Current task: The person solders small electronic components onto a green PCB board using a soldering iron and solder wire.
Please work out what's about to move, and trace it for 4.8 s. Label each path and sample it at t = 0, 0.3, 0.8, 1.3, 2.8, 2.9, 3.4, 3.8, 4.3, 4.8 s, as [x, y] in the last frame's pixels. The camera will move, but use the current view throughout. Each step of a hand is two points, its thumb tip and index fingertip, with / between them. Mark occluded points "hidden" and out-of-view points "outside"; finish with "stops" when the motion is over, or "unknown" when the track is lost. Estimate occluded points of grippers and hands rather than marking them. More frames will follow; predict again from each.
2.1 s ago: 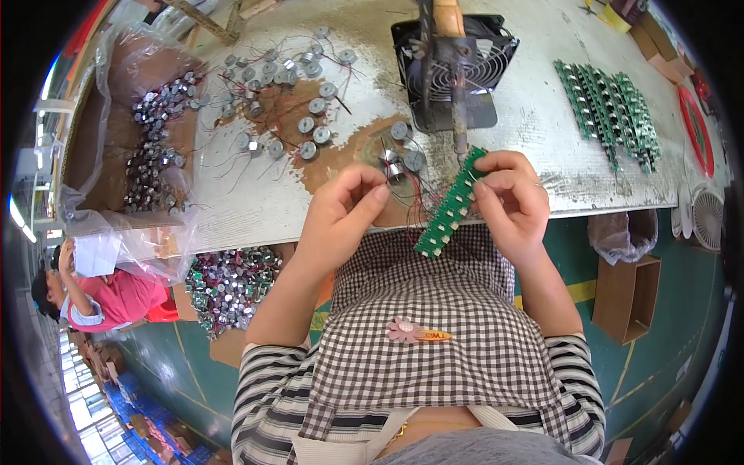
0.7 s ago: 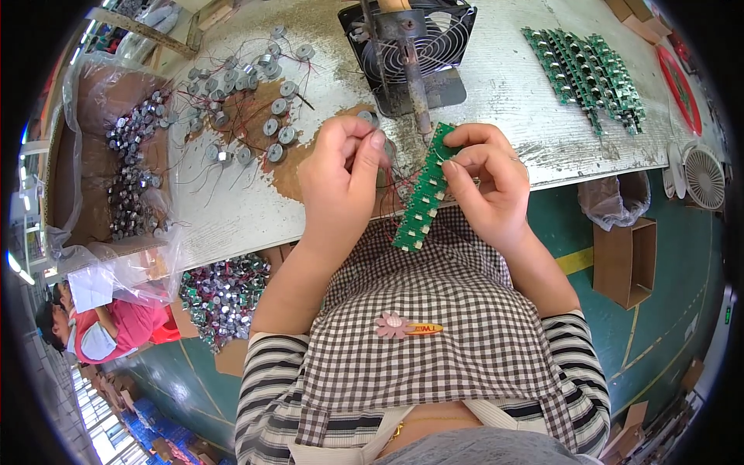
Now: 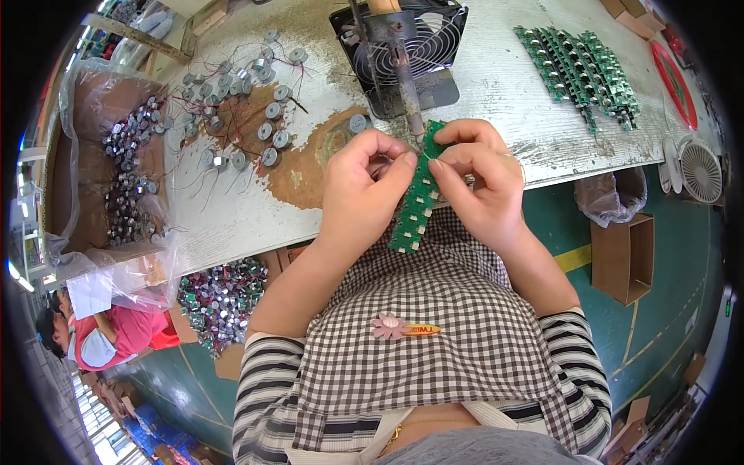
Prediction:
green circuit board strip: [418, 188] [421, 189] [421, 190] [424, 195] [429, 194] [426, 197] [417, 205] [416, 199] [415, 206] [417, 206]
thin solder wire: [427, 156] [432, 152] [427, 153] [444, 154] [446, 154] [443, 159] [431, 164] [425, 152] [428, 161] [427, 159]
left hand: [411, 156]/[405, 157] [414, 161]/[405, 162] [411, 151]/[404, 155] [416, 158]/[408, 156] [326, 140]/[328, 132] [353, 155]/[354, 148] [410, 164]/[406, 164] [410, 156]/[405, 160] stops
right hand: [437, 166]/[444, 163] [440, 166]/[451, 163] [439, 162]/[444, 160] [450, 162]/[455, 161] [456, 160]/[464, 163] [450, 168]/[457, 167] [441, 176]/[449, 175] [434, 164]/[442, 162] stops

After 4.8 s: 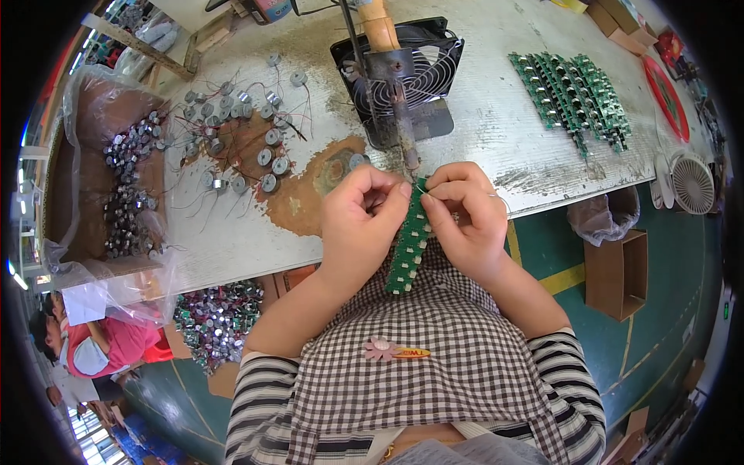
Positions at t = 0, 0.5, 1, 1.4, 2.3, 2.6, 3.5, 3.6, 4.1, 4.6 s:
green circuit board strip: [410, 236] [422, 226] [320, 226] [296, 256] [293, 212] [285, 222] [279, 208] [287, 219] [195, 307] hidden
thin solder wire: [420, 189] [441, 176] [380, 262] [353, 266] hidden hidden hidden hidden hidden hidden
left hand: [405, 187]/[398, 191] [393, 275]/[402, 229] [266, 198]/[294, 190] [279, 216]/[289, 220] [267, 202]/[286, 195] [271, 206]/[285, 200] [269, 206]/[295, 215] [279, 212]/[302, 224] [207, 309]/[217, 300] [192, 321]/[196, 324]
right hand: [428, 197]/[435, 197] [438, 186]/[448, 182] [392, 251]/[380, 230] [294, 263]/[297, 259] [299, 206]/[311, 203] [278, 225]/[289, 222] [301, 235]/[304, 224] [299, 240]/[302, 228] [314, 243]/[302, 228] [325, 267]/[304, 254]

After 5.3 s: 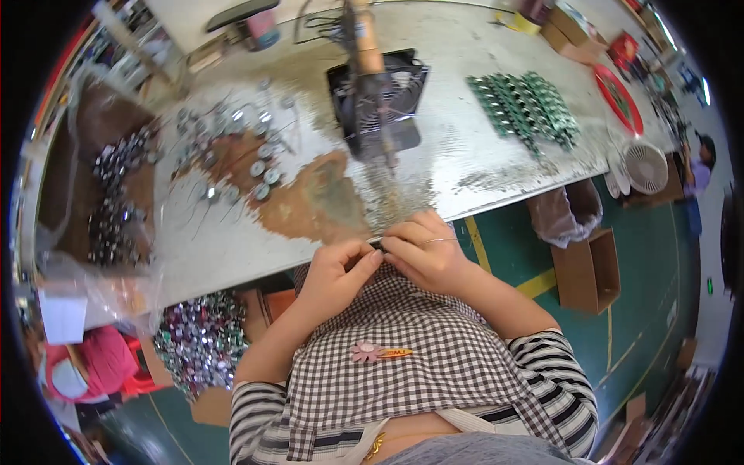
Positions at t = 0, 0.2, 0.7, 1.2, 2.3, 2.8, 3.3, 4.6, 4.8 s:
green circuit board strip: [486, 105] [486, 105] [469, 141] [432, 187] [431, 156] [433, 151] [437, 146] [436, 143] [435, 150]
thin solder wire: [435, 241] hidden hidden hidden hidden [419, 194] [419, 200] [412, 190] [417, 196]
small silver motor with wires: hidden hidden hidden hidden [281, 122] [371, 252] [372, 245] [381, 244] [379, 245]
left hand: [375, 253]/[375, 262] [396, 242]/[396, 253] [421, 226]/[432, 238] [421, 222]/[421, 232] [261, 106]/[261, 103] [370, 204]/[371, 206] [382, 194]/[382, 198] [395, 187]/[389, 188] [395, 191]/[389, 190]
right hand: [396, 252]/[391, 238] [496, 168]/[499, 157] [480, 179]/[483, 174] [453, 221]/[450, 223] [435, 186]/[439, 186] [422, 198]/[432, 198] [426, 201]/[439, 199] [423, 196]/[433, 194] [424, 202]/[434, 199]

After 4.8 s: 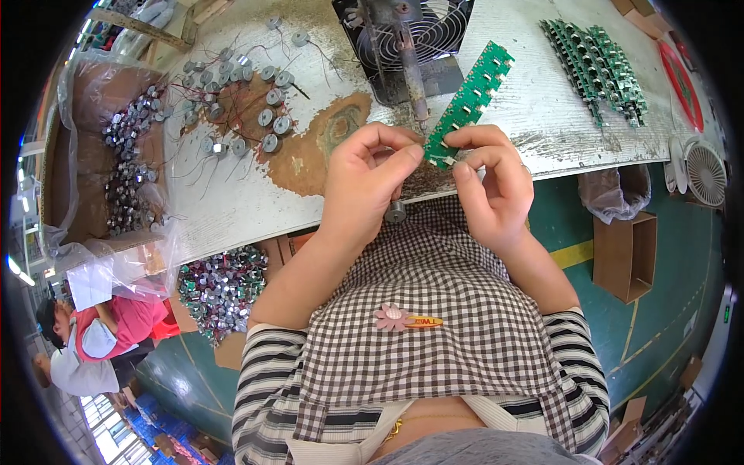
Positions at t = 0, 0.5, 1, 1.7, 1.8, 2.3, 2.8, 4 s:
green circuit board strip: [468, 103] [468, 89] [473, 111] [470, 113] [470, 115] [458, 115] [457, 117] [459, 107]
thin solder wire: [444, 158] [439, 137] [463, 133] [463, 134] [460, 134] [441, 147] [437, 148] [437, 138]
small silver motor with wires: [395, 213] [394, 202] [390, 210] [355, 106] stops
small silver motor with wires: [300, 37] [300, 37] [300, 37] [265, 25] [266, 77] [369, 218] hidden hidden
left hand: [417, 150]/[411, 148] [418, 138]/[411, 136] [413, 150]/[409, 143] [263, 28]/[262, 27] [256, 46]/[258, 45] [391, 163]/[393, 168] [384, 143]/[378, 139] [415, 136]/[410, 139]
right hand: [454, 165]/[465, 163] [450, 149]/[462, 150] [474, 143]/[480, 146] [474, 138]/[479, 143] [472, 140]/[478, 145] [453, 158]/[461, 155] [448, 158]/[454, 156] [449, 147]/[457, 148]

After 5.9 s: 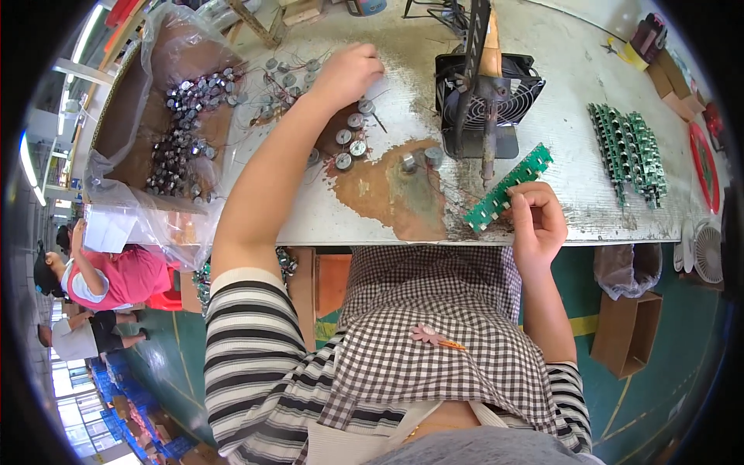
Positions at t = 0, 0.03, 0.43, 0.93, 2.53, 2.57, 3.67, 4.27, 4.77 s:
green circuit board strip: [508, 187] [509, 187] [509, 186] [503, 188] [501, 190] [501, 190] [501, 192] [495, 199] [498, 202]
thin solder wire: [508, 191] [509, 191] [511, 199] [492, 208] [490, 203] [490, 202] [496, 199] [509, 193] [510, 195]
small silver motor with wires: [378, 85] [376, 86] hidden hidden hidden hidden hidden [401, 191] [401, 191]
small silver motor with wires: hidden hidden hidden hidden hidden hidden hidden [329, 69] [335, 86]
left hand: [373, 69]/[379, 64] [375, 67]/[381, 63] [404, 149]/[411, 150] [464, 201]/[459, 203] [474, 196]/[464, 197] [474, 194]/[465, 196] [475, 197]/[468, 196] [339, 64]/[328, 59] [329, 60]/[327, 51]
right hand: [519, 197]/[520, 203] [518, 197]/[520, 203] [519, 207]/[522, 208] [499, 214]/[507, 218] [498, 213]/[505, 215] [498, 211]/[504, 213] [501, 207]/[508, 209] [519, 198]/[520, 200] [519, 200]/[520, 202]

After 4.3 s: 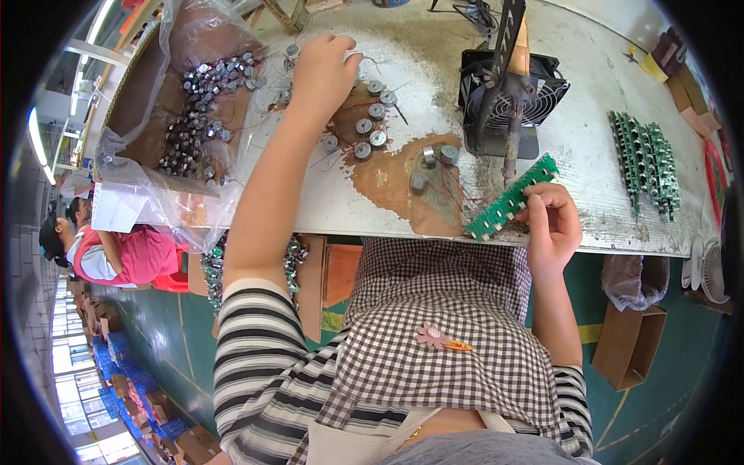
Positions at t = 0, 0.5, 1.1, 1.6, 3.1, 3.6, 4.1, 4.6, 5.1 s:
thin solder wire: [525, 193] [527, 195] [517, 194] [510, 206] [506, 209] [507, 195] [533, 195] [529, 190] [529, 189]
small silver motor with wires: [351, 58] [356, 76] [422, 241] hidden hidden hidden hidden [430, 157] [430, 157]
left hand: [362, 54]/[351, 48] [352, 50]/[350, 40] [430, 202]/[433, 206] [480, 200]/[476, 200] [487, 200]/[482, 200] [492, 187]/[484, 189] [481, 179]/[472, 166] [294, 66]/[287, 66] [314, 63]/[312, 63]
right hand: [536, 198]/[536, 201] [535, 200]/[536, 203] [522, 203]/[527, 204] [513, 214]/[521, 215] [510, 217]/[517, 215] [512, 205]/[520, 205] [542, 200]/[541, 203] [541, 193]/[539, 197] [538, 193]/[536, 198]

